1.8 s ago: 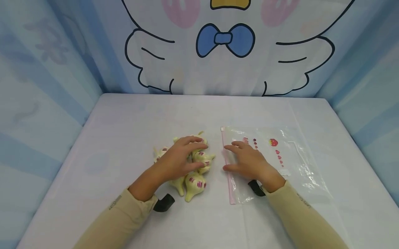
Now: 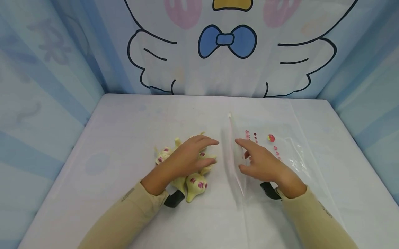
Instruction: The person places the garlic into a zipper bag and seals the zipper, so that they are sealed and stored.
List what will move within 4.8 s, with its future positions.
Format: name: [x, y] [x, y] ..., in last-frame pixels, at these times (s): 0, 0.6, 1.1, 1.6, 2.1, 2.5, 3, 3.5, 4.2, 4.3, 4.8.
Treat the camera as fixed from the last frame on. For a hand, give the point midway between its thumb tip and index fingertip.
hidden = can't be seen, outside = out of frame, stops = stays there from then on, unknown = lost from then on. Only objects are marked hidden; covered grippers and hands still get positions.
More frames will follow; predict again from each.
clear zipper bag with pink seal: [277, 159] [272, 155] [265, 148] [257, 149] [255, 144] [255, 142] [255, 141] [255, 140] [254, 143] [254, 144] [252, 146]
left hand: [218, 152] [232, 150] [230, 149] [227, 146] [225, 147] [225, 148] [225, 145] [226, 146] [225, 148] [227, 149] [224, 150]
right hand: [238, 152] [234, 155] [241, 149] [251, 147] [264, 138] [270, 138] [273, 137] [268, 134] [267, 140] [266, 140] [261, 140]

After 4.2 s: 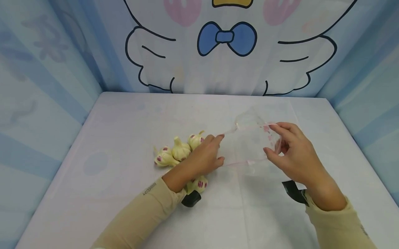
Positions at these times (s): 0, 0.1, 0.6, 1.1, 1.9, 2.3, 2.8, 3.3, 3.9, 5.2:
garlic bulb with purple marks: [199, 184] [199, 184] [199, 184] [199, 184] [198, 185] [200, 186] [204, 174] [213, 157] [229, 151] [254, 152]
left hand: [225, 147] [227, 148] [223, 149] [201, 163] [202, 180] [203, 181] [205, 170] [212, 152] [228, 145] [226, 146]
right hand: [267, 139] [266, 139] [261, 139] [258, 138] [259, 138] [259, 138] [258, 139] [257, 140] stops

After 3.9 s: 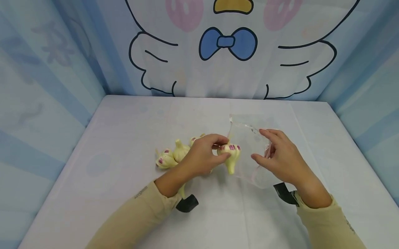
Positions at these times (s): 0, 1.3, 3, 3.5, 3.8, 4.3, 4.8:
garlic bulb with purple marks: [230, 154] [255, 155] stops
garlic bulb with purple marks: [181, 191] hidden [179, 182] [182, 182] [183, 181] [184, 179] [192, 184]
left hand: [230, 148] [227, 148] [184, 178] [189, 180] [190, 181] [192, 179] [198, 179]

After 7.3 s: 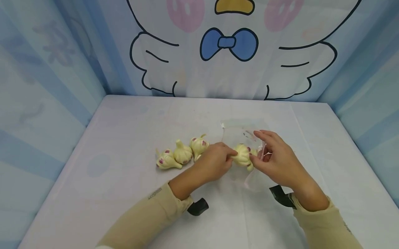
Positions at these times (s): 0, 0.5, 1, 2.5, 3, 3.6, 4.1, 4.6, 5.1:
garlic bulb with purple marks: [242, 155] [245, 160] [247, 161] [250, 158] [251, 159] hidden hidden hidden hidden
left hand: [235, 156] [240, 159] [244, 159] [245, 154] [249, 156] [249, 157] [235, 158] [212, 156] [186, 144]

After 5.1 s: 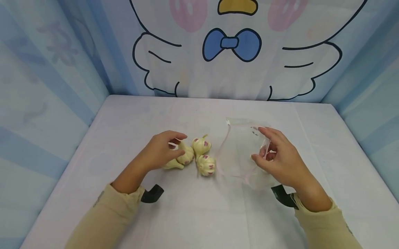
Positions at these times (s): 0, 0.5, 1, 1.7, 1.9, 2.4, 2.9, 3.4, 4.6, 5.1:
garlic bulb with purple marks: [185, 155] [185, 155] [185, 152] [200, 146] [207, 149] [227, 157] [234, 167] [239, 167] [246, 163] [246, 163]
left hand: [188, 145] [186, 144] [185, 143] [193, 141] [199, 144] [219, 150] [230, 158] [237, 160] [243, 157] [244, 160]

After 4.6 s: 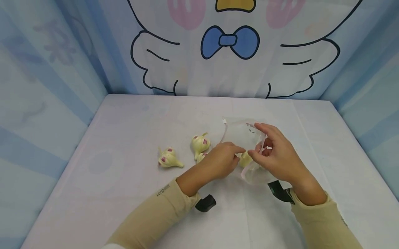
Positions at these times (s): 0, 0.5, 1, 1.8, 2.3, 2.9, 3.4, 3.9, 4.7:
garlic bulb with purple marks: [246, 160] [246, 160] [245, 160] [255, 168] [249, 162] stops
garlic bulb with purple marks: [200, 158] [200, 158] [200, 158] [200, 158] [200, 158] [200, 158] [207, 163] [205, 167] [207, 171]
left hand: [243, 155] [243, 157] [243, 159] [247, 160] [235, 157] [212, 155] [210, 157] [208, 161] [212, 165]

